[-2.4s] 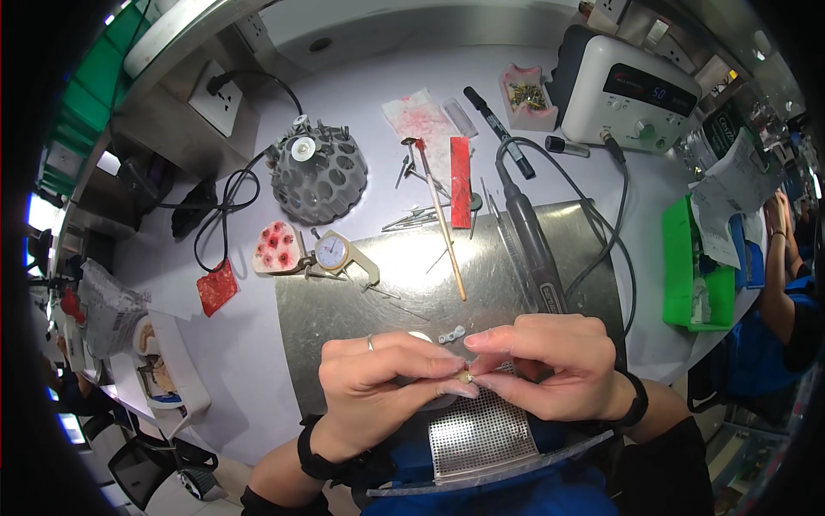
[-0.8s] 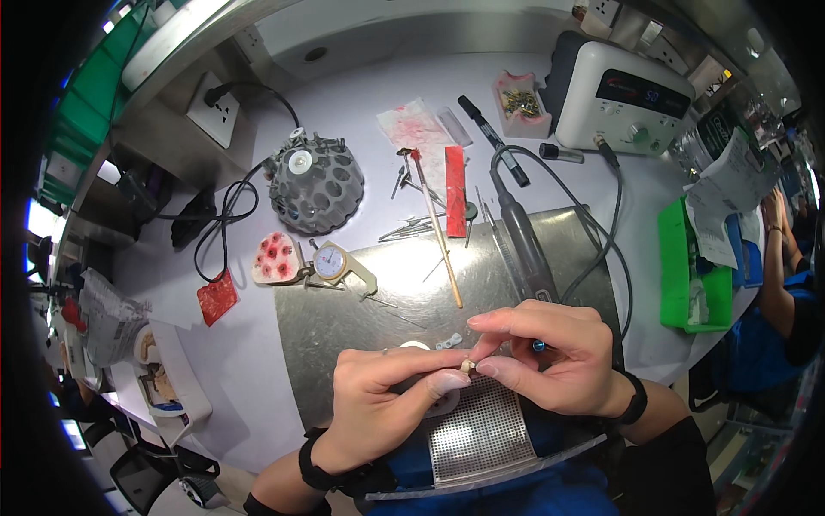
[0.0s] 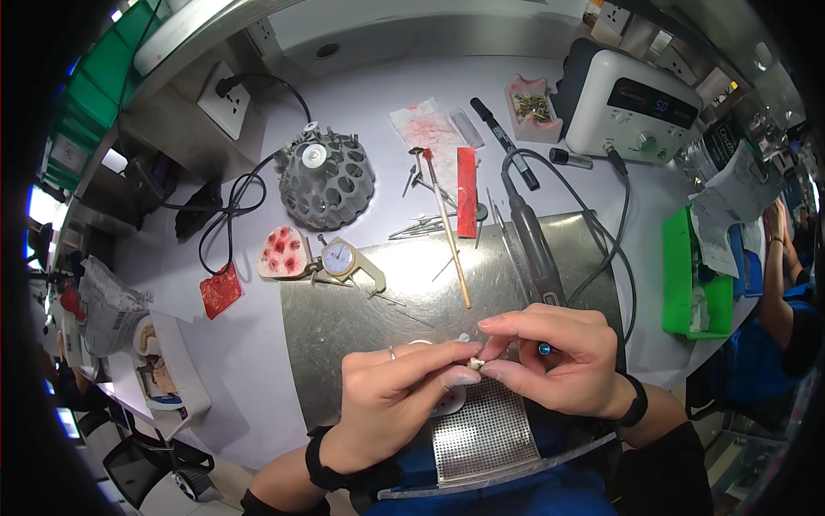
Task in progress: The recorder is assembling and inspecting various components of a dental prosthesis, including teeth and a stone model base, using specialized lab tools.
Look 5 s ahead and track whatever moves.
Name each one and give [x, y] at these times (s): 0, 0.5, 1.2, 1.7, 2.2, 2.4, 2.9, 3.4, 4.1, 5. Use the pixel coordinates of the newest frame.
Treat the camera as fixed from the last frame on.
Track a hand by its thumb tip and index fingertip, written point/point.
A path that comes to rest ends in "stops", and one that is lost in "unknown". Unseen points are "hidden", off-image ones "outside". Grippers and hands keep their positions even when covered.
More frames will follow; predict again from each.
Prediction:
ivory two-tooth dental bridge: [476, 364] [479, 367] [478, 352] [401, 314] [415, 351] [391, 341] [380, 329] [420, 332] [446, 377] [454, 378]
small blue-handled screwdriver: [544, 348] [545, 345] [534, 326] hidden hidden hidden hidden hidden hidden hidden
small metal implant abutment: hidden hidden [493, 351] hidden hidden hidden hidden [509, 346] hidden hidden
left hand: [471, 374]/[473, 343] [471, 372]/[473, 355] [465, 360]/[475, 347] [400, 325]/[395, 291] [411, 353]/[407, 341] [380, 339]/[382, 328] [374, 326]/[371, 314] [410, 336]/[410, 324] [443, 378]/[442, 356] [458, 381]/[453, 363]
right hand: [492, 367]/[480, 322] [492, 367]/[481, 325] [550, 310]/[531, 308] [486, 361]/[477, 349] [463, 362]/[464, 354] [449, 360]/[455, 353] [466, 350]/[460, 341] [513, 312]/[516, 312] [474, 354]/[482, 341] [473, 379]/[468, 358]

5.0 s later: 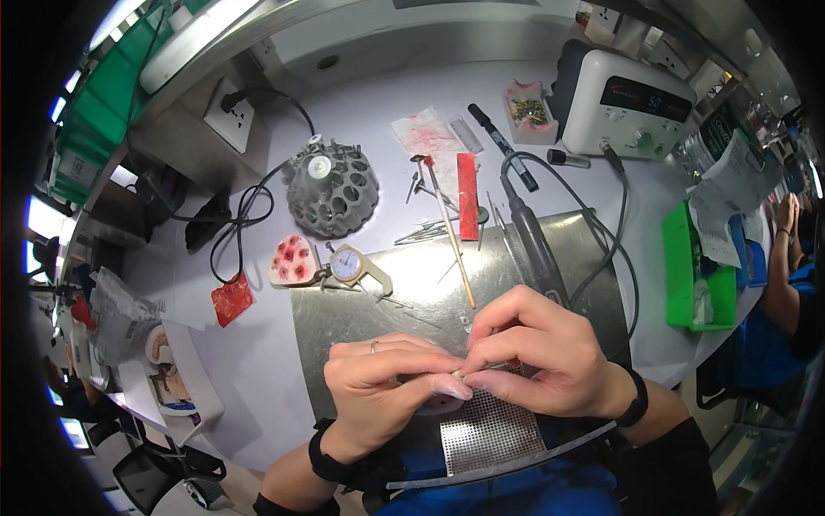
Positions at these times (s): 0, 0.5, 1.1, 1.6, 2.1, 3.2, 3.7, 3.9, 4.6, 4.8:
small blue-handled screwdriver: hidden [545, 313] [480, 363] [515, 396] [498, 360] hidden hidden hidden hidden hidden
right hand: [477, 376]/[471, 355] [538, 322]/[529, 236] [488, 412]/[480, 373] [479, 412]/[475, 371] [507, 356]/[492, 337] [475, 370]/[474, 350] [475, 365]/[474, 352] [476, 365]/[474, 349] [481, 365]/[471, 346] [485, 366]/[475, 349]

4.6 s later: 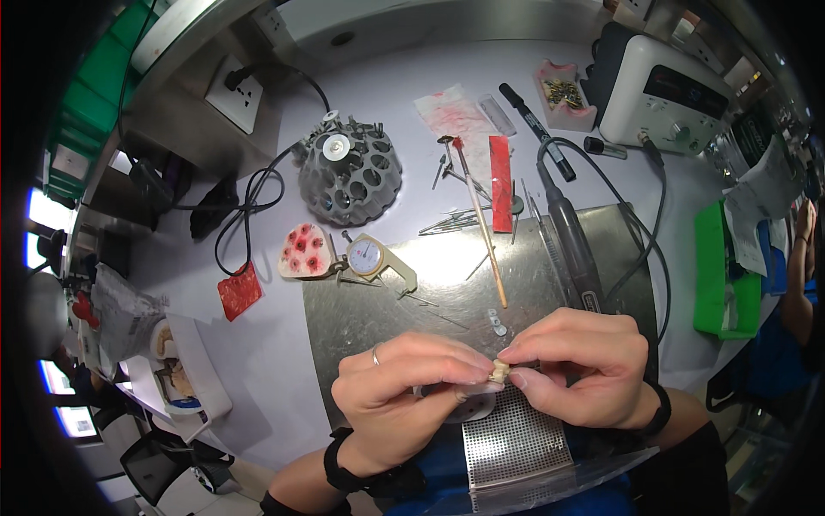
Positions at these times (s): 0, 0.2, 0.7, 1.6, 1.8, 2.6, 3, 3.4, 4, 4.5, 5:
ivory two-tooth dental bridge: [499, 372] [501, 370] [512, 367] [506, 323] [505, 315] stops
gray dental model on white base: [464, 397] [464, 397] [464, 397] [464, 397] [464, 397] [462, 393] [451, 360] [443, 370] [458, 348] [461, 366] [460, 346]
small metal implant abutment: [494, 377] [497, 376] [503, 373] [503, 366] [498, 355] [512, 365] [505, 367] [504, 372] [502, 366] [490, 372] [478, 378]
left hand: [492, 383]/[476, 372] [494, 385]/[482, 375] [488, 378]/[487, 356] [484, 372]/[452, 346] [477, 363]/[457, 333] [485, 424]/[479, 394] [471, 401]/[470, 393] [458, 391]/[457, 375] [477, 394]/[477, 377] [464, 393]/[477, 381] [458, 382]/[465, 365]
right hand: [514, 374]/[507, 354] [518, 373]/[510, 357] [518, 375]/[514, 353] [528, 341]/[518, 319] [518, 355]/[511, 329] [519, 367]/[511, 353] [520, 368]/[512, 358] [515, 373]/[509, 362] [514, 368]/[507, 356] [521, 365]/[513, 352] [501, 385]/[495, 379]

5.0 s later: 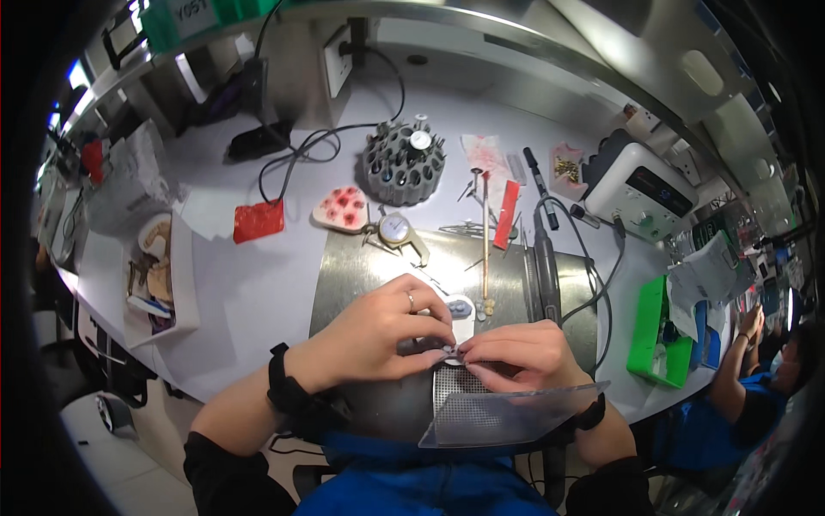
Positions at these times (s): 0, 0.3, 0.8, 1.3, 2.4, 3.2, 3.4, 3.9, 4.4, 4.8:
gray dental model on white base: [451, 325] [456, 335] [455, 334] [451, 342] [445, 357] [444, 353] [444, 347] [444, 353] [448, 351] [441, 349]
left hand: [438, 358]/[450, 343] [441, 369]/[451, 352] [435, 376]/[453, 347] [447, 376]/[469, 314] [444, 388]/[468, 327] [454, 393]/[453, 314] [454, 392]/[451, 309] [449, 387]/[455, 335] [453, 387]/[458, 341] [454, 402]/[450, 308]
right hand: [474, 366]/[474, 356] [477, 373]/[475, 365] [487, 370]/[483, 363] [483, 365]/[480, 355] [482, 376]/[484, 368] [480, 380]/[488, 354] [475, 378]/[483, 348] [481, 389]/[474, 335] [478, 388]/[476, 339] [475, 382]/[473, 355]

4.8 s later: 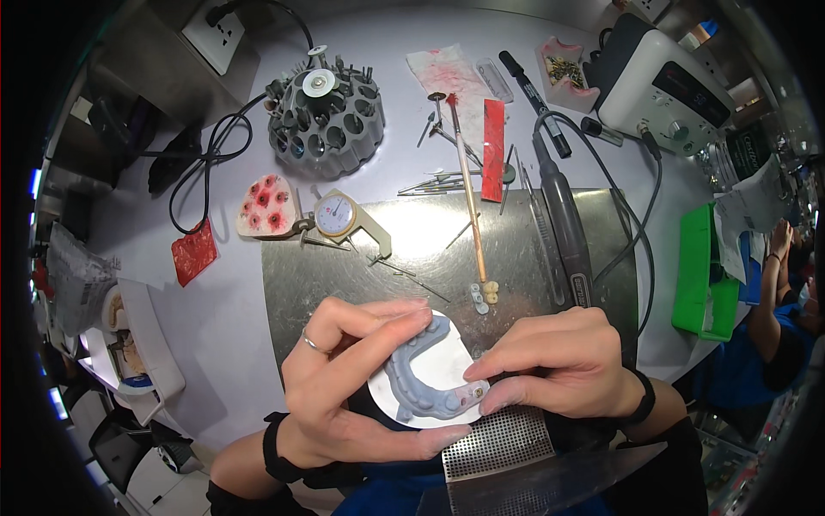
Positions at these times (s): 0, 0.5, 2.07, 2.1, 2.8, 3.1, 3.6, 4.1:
small pink gum insert: [472, 393] [475, 389] [535, 265] stops
left hand: [458, 425]/[425, 316] [460, 411]/[434, 320] [457, 405]/[437, 319] [457, 405]/[437, 320] [461, 408]/[439, 325] [465, 411]/[440, 329] [458, 403]/[429, 329] [442, 398]/[409, 322]
right hand: [481, 403]/[472, 370] [486, 395]/[479, 374] [488, 380]/[480, 367] [488, 381]/[480, 367] [494, 383]/[484, 371] [492, 384]/[484, 374] [527, 306]/[523, 294] [525, 332]/[525, 323]

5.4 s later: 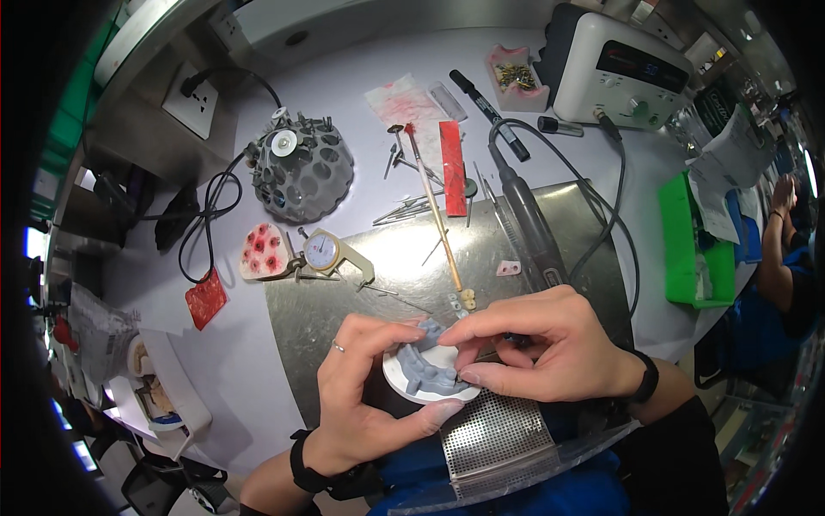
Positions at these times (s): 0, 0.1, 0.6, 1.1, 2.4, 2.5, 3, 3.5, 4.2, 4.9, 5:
gray dental model on white base: [428, 365] [427, 365] [431, 366] [430, 367] [434, 359] [434, 360] [451, 374] [323, 315] [302, 318] [409, 361] [409, 368]
small blue-handled screwdriver: [513, 338] [511, 333] [512, 339] [512, 333] [484, 369] [483, 370] hidden hidden hidden hidden hidden
small metal implant abutment: hidden hidden [469, 376] hidden hidden hidden hidden [339, 307] hidden hidden hidden
small metal implant abutment: hidden hidden [457, 375] [458, 380] [463, 384] [464, 385] [402, 359] [329, 322] hidden hidden hidden
left hand: [456, 408]/[419, 330] [456, 407]/[419, 331] [455, 413]/[414, 332] [459, 415]/[415, 335] [464, 408]/[459, 373] [464, 409]/[460, 374] [475, 421]/[466, 376] [358, 358]/[318, 310] [307, 345]/[273, 301] [430, 380]/[395, 338] [440, 386]/[401, 339]
right hand: [478, 369]/[443, 336] [477, 371]/[440, 329] [478, 366]/[441, 316] [477, 369]/[439, 316] [481, 383]/[471, 349] [478, 384]/[467, 352] [486, 378]/[470, 355] [507, 292]/[492, 284] [385, 298]/[387, 289] [456, 378]/[437, 364] [453, 379]/[432, 364]

